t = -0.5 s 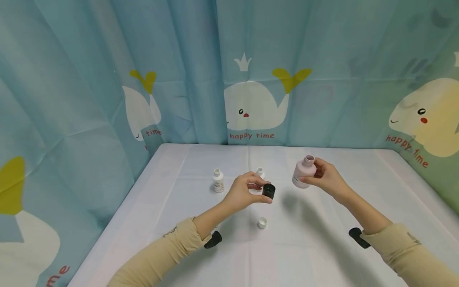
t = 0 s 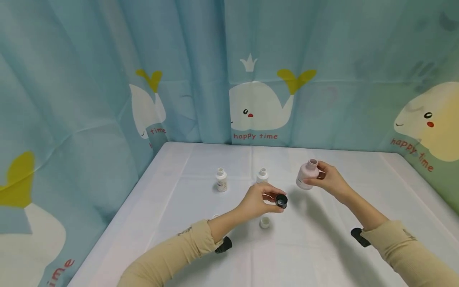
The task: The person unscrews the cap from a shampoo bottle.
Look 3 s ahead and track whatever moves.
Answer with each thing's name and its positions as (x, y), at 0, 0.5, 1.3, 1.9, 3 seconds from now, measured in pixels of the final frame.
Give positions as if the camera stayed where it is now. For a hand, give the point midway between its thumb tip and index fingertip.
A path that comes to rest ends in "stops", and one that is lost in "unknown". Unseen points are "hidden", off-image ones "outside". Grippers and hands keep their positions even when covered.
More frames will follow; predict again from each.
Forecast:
black bottle cap: (281, 201) (293, 216) (307, 230) (313, 229) (315, 228)
left hand: (285, 204) (296, 218) (310, 232) (316, 233) (316, 233)
right hand: (306, 173) (309, 176) (307, 181) stops

